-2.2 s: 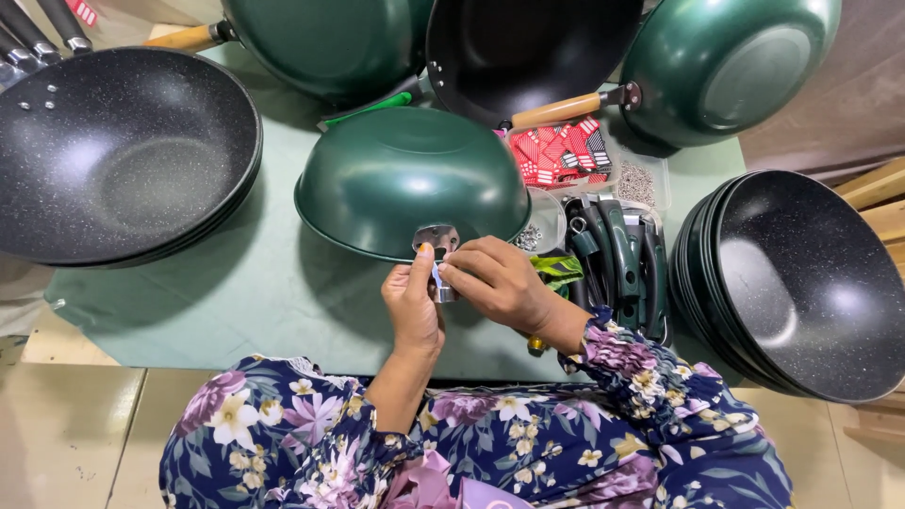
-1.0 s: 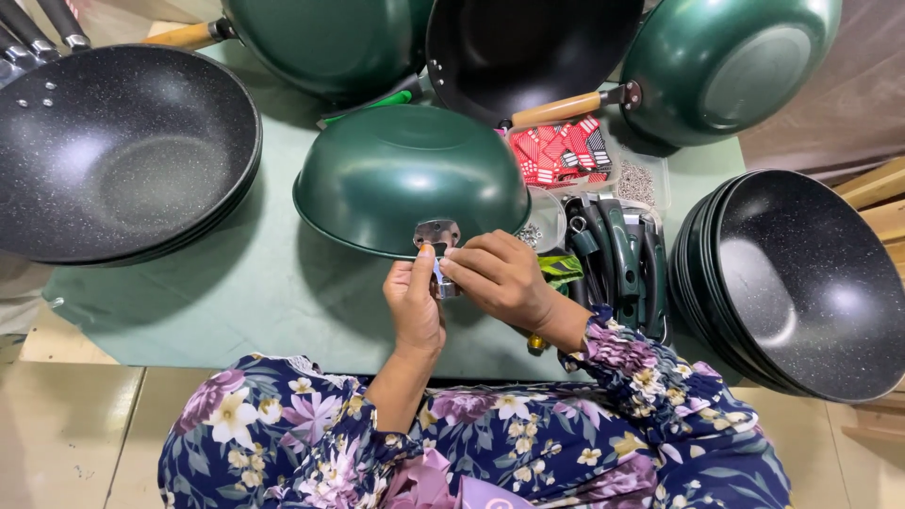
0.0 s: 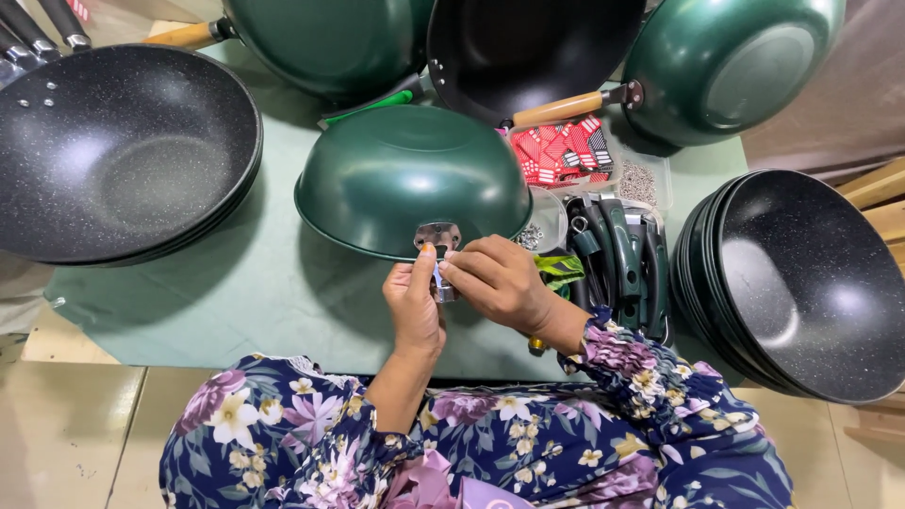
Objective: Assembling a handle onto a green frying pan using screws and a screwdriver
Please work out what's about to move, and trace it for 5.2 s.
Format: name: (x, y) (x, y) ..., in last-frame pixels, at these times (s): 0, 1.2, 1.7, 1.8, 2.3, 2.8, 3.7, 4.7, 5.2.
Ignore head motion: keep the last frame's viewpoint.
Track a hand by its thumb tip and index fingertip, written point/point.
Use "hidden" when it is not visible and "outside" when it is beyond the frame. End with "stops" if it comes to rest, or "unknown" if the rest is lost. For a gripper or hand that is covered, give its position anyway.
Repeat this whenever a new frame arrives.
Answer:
shiny metal handle bracket: (440, 254) (441, 256) (440, 256) (440, 256) (441, 256) (442, 257) (442, 258) (442, 256) (528, 190)
right hand: (446, 272)/(442, 269) (446, 274)/(442, 273) (447, 276)/(443, 271) (446, 274)/(442, 271) (446, 275)/(442, 271) (445, 274)/(442, 272) (447, 274)/(443, 273) (448, 274)/(442, 271) (520, 197)/(530, 199)

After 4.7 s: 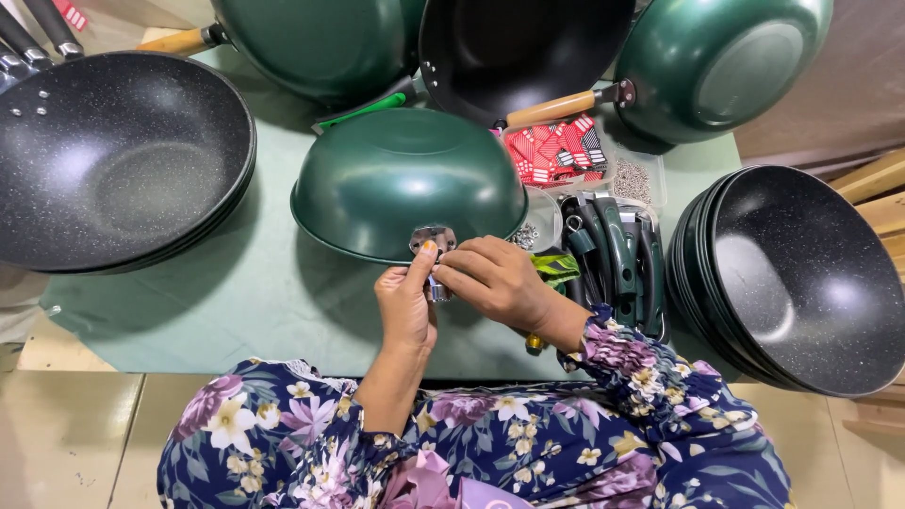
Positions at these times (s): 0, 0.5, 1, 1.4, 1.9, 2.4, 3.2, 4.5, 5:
shiny metal handle bracket: (436, 257) (519, 190) (514, 198) (443, 246) (439, 252) (443, 250) (440, 250) (485, 212) (441, 251)
right hand: (441, 275)/(435, 272) (511, 197)/(521, 199) (502, 204)/(521, 202) (462, 256)/(448, 258) (448, 266)/(441, 266) (454, 271)/(448, 261) (451, 270)/(443, 266) (488, 218)/(490, 220) (444, 272)/(442, 266)

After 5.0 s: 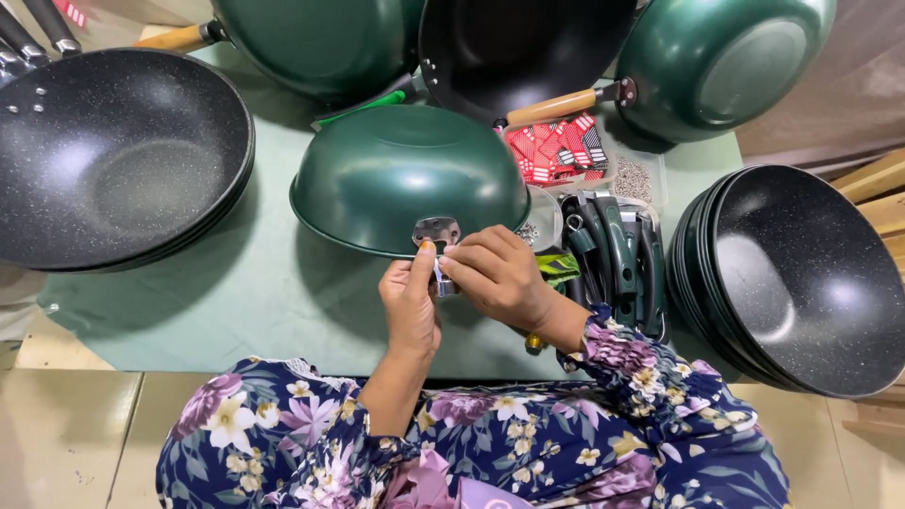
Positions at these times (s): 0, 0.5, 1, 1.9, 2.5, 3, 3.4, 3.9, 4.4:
shiny metal handle bracket: (440, 250) (437, 253) (438, 254) (435, 256) (434, 256) (421, 251) (413, 246) (414, 248) (420, 249)
left hand: (426, 252)/(432, 260) (428, 248)/(432, 257) (431, 248)/(434, 254) (430, 250)/(433, 254) (431, 248)/(435, 251) (416, 240)/(420, 244) (411, 237)/(411, 240) (412, 237)/(413, 245) (416, 236)/(416, 247)
right hand: (442, 272)/(440, 266) (442, 267)/(441, 269) (440, 267)/(438, 269) (442, 275)/(437, 271) (441, 272)/(437, 273) (486, 228)/(468, 230) (562, 179)/(543, 171) (536, 231)/(530, 231) (519, 230)/(523, 228)

